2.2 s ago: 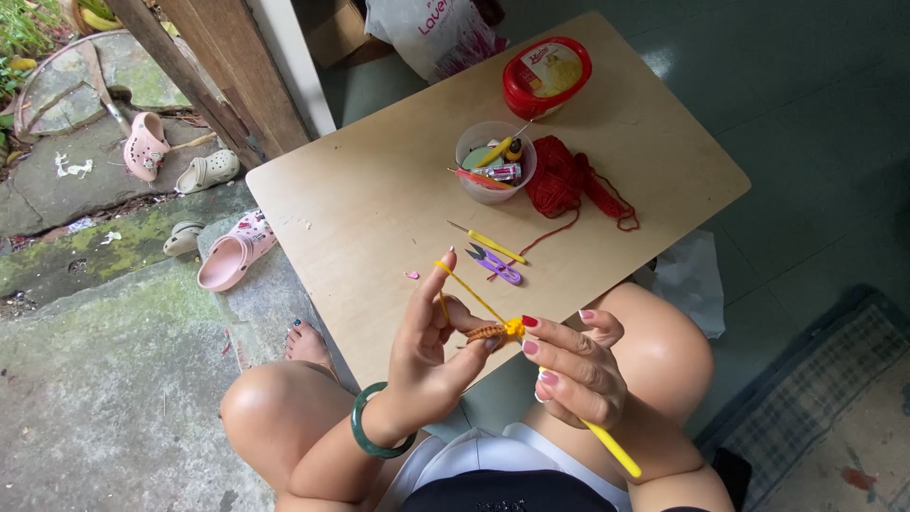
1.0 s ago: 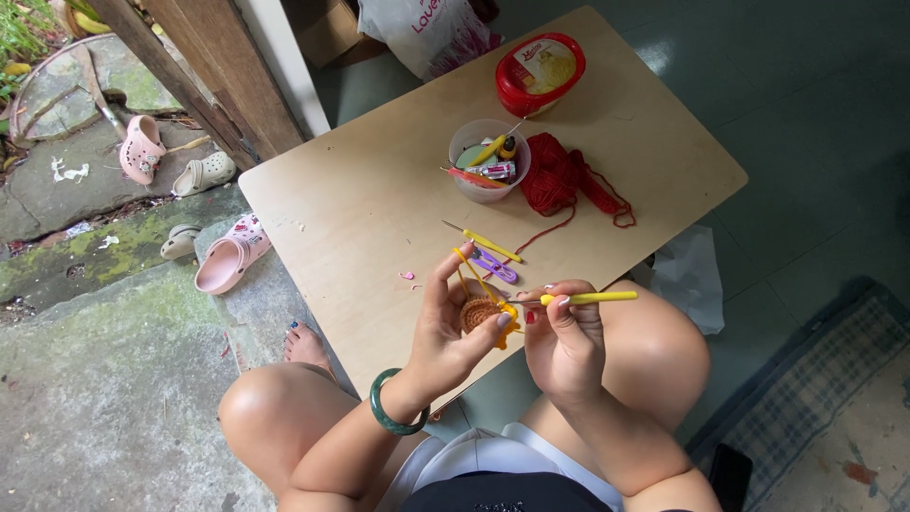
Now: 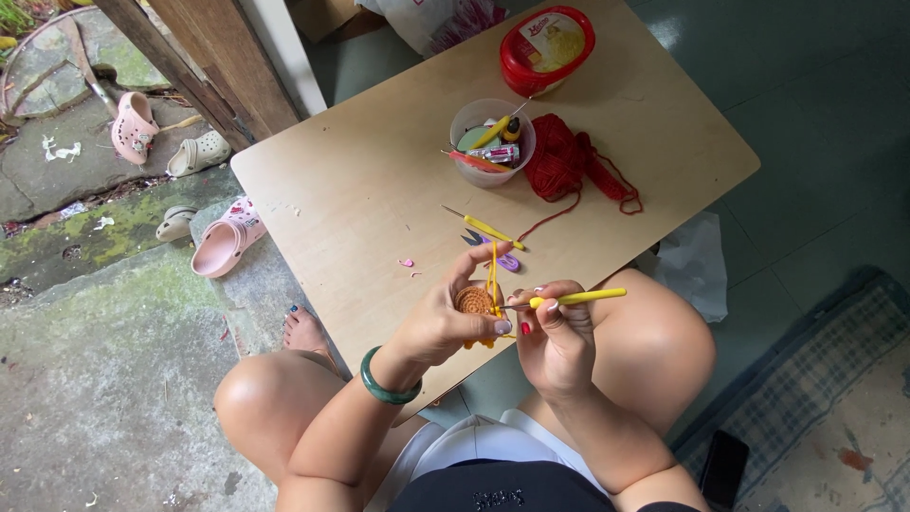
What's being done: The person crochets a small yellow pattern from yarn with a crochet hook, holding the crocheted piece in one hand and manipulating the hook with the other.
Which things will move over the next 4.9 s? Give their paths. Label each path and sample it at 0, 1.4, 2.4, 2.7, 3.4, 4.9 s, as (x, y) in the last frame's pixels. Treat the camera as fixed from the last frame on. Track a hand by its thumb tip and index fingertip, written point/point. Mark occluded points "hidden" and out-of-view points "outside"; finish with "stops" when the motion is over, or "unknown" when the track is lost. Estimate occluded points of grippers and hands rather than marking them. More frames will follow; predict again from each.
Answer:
yellow-handled crochet hook: (566, 299) (583, 321) (586, 319) (581, 304) (561, 267) (511, 221)
brown and yellow crocheted flower: (479, 307) (479, 321) (482, 322) (486, 322) (509, 298) (495, 273)
left hand: (503, 335)/(499, 244) (489, 352)/(522, 272) (489, 353)/(531, 279) (492, 360)/(532, 282) (513, 302)/(505, 238) (489, 262)/(493, 263)
right hand: (554, 299)/(547, 296) (551, 338)/(545, 334) (554, 337)/(544, 332) (555, 316)/(548, 314) (562, 265)/(552, 266) (488, 263)/(498, 255)

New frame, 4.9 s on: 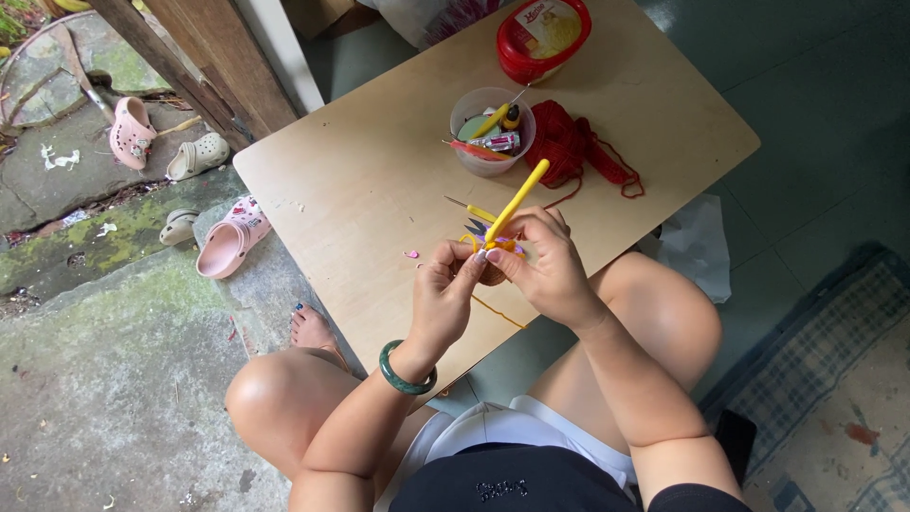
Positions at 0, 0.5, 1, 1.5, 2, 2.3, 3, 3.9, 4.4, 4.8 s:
yellow-handled crochet hook: (508, 210) (495, 205) (476, 203) (476, 208) (440, 198) (442, 194) (457, 206) (545, 247) (546, 306) (552, 317)
brown and yellow crocheted flower: (493, 263) (493, 259) (483, 254) (479, 250) (467, 245) (469, 250) (455, 243) (492, 277) (479, 303) (487, 299)
left hand: (487, 252)/(491, 253) (477, 249)/(480, 251) (465, 243)/(471, 248) (459, 242)/(461, 251) (449, 239)/(450, 244) (450, 240)/(453, 245) (434, 233)/(434, 243) (506, 288)/(488, 221) (492, 317)/(488, 221) (498, 300)/(478, 223)
right hand: (487, 253)/(496, 245) (530, 221)/(506, 216) (487, 259)/(490, 250) (474, 269)/(489, 249) (477, 268)/(495, 256) (489, 261)/(489, 259) (472, 303)/(477, 276) (520, 249)/(520, 245) (503, 308)/(519, 295) (510, 304)/(520, 296)

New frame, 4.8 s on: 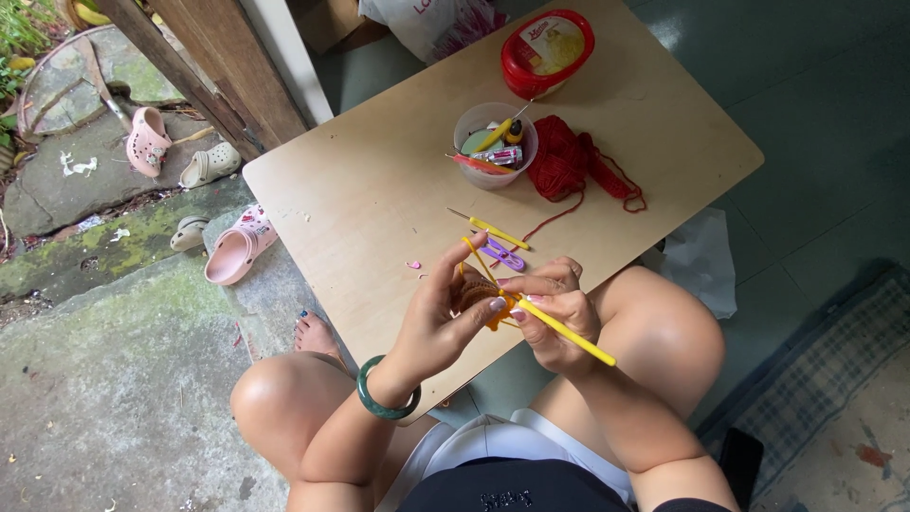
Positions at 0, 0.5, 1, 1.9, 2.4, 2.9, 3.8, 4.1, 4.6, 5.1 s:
yellow-handled crochet hook: (555, 324) (573, 326) (581, 318) (588, 305) (572, 325) (590, 320) (588, 289) (564, 326) (594, 298) (576, 280)
brown and yellow crocheted flower: (491, 306) (513, 315) (489, 309) (481, 308) (499, 311) (514, 322) (498, 318) (501, 305) (527, 312) (518, 320)
left hand: (501, 307)/(482, 231) (514, 317)/(487, 232) (496, 308)/(462, 222) (484, 306)/(469, 228) (511, 318)/(481, 233) (513, 322)/(493, 234) (503, 317)/(486, 233) (520, 310)/(481, 239) (523, 316)/(503, 241) (510, 315)/(499, 237)
right hand: (513, 311)/(523, 303) (537, 323)/(531, 318) (550, 317)/(544, 315) (555, 310)/(560, 306) (527, 320)/(527, 316) (559, 326)/(558, 318) (572, 297)/(578, 290) (519, 314)/(530, 307) (574, 298)/(578, 297) (563, 284)/(568, 278)

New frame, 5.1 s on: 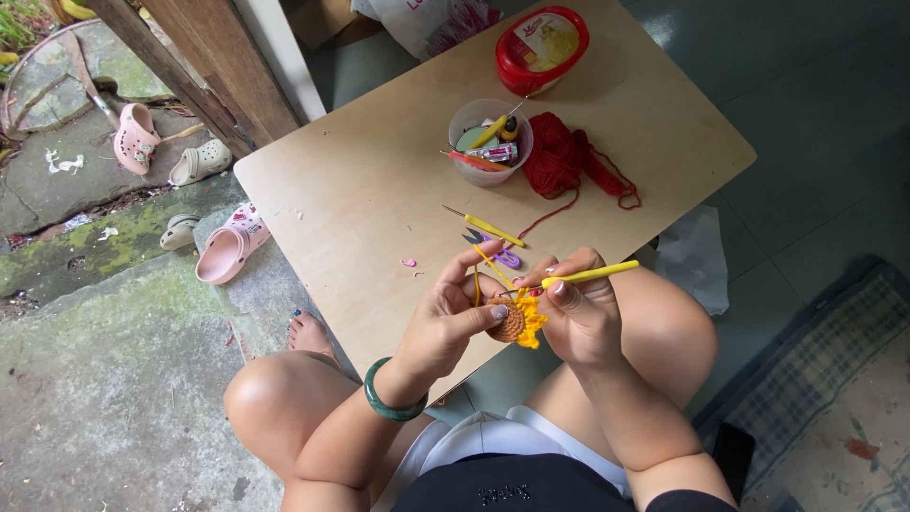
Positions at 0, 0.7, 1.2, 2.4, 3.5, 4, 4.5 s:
yellow-handled crochet hook: (572, 279) (578, 283) (572, 275) (588, 345) (609, 311) (602, 304) (606, 352)
left hand: (506, 314)/(495, 236) (513, 320)/(494, 239) (508, 306)/(493, 233) (505, 310)/(488, 257) (518, 336)/(494, 279) (509, 334)/(492, 285) (500, 336)/(487, 296)
right hand: (559, 283)/(564, 277) (554, 287)/(560, 283) (554, 282)/(557, 279) (540, 347)/(553, 329) (586, 332)/(591, 316) (587, 326)/(588, 310) (566, 350)/(579, 343)

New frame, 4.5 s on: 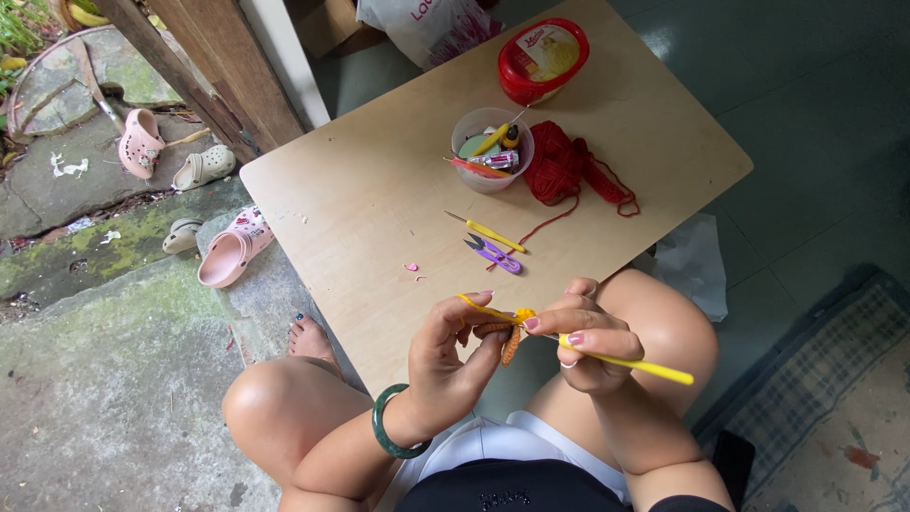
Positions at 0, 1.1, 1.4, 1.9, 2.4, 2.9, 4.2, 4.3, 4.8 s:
yellow-handled crochet hook: (604, 356) (572, 389) (575, 385) (581, 379) (586, 353) (580, 299) (577, 319) (576, 320) (577, 339)
brown and yellow crocheted flower: (509, 331) (506, 319) (516, 319) (525, 334) (499, 298) (493, 313) (494, 314) (494, 314) (517, 325)
left hand: (499, 340)/(487, 300) (501, 338)/(488, 284) (508, 339)/(487, 293) (521, 351)/(514, 273) (489, 305)/(484, 261) (508, 321)/(494, 259) (513, 324)/(506, 274) (517, 321)/(507, 271) (526, 324)/(517, 274)
right hand: (565, 354)/(578, 347) (523, 349)/(547, 366) (529, 354)/(551, 366) (543, 350)/(554, 361) (552, 338)/(565, 331) (577, 304)/(574, 301) (545, 318)/(542, 328) (544, 316)/(538, 325) (543, 334)/(543, 330)

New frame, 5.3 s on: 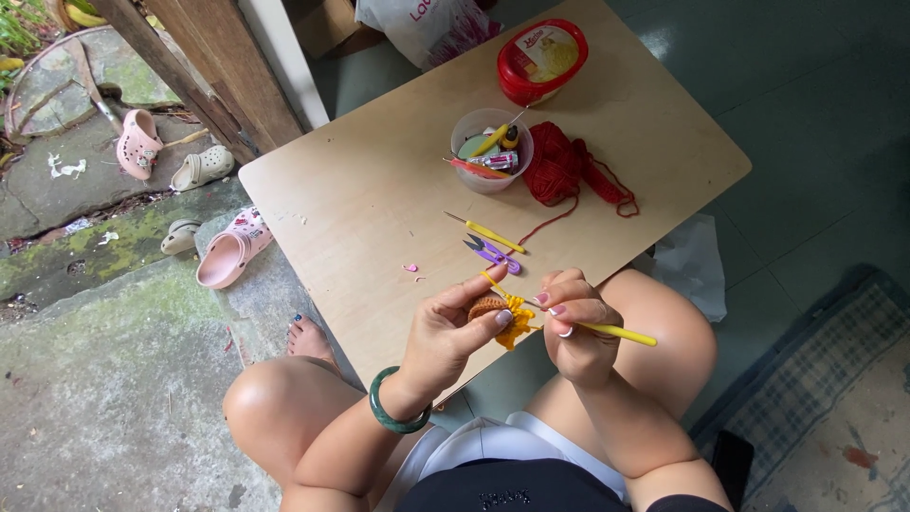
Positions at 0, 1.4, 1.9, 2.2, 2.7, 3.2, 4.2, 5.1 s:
yellow-handled crochet hook: (586, 324) (595, 313) (594, 304) (588, 330) (575, 350) (581, 332) (575, 316) (591, 303)
brown and yellow crocheted flower: (500, 317) (494, 323) (491, 326) (514, 335) (512, 325) (510, 329) (511, 323) (535, 330)
left hand: (512, 322)/(502, 267) (513, 326)/(512, 283) (507, 326)/(508, 292) (528, 335)/(529, 299) (515, 315)/(506, 270) (513, 322)/(500, 267) (517, 315)/(512, 271) (530, 329)/(527, 276)
right hand: (557, 327)/(550, 320) (567, 317)/(558, 318) (575, 311)/(564, 311) (555, 336)/(544, 328) (537, 338)/(528, 334) (551, 333)/(542, 331) (534, 314)/(527, 315) (570, 312)/(559, 311)

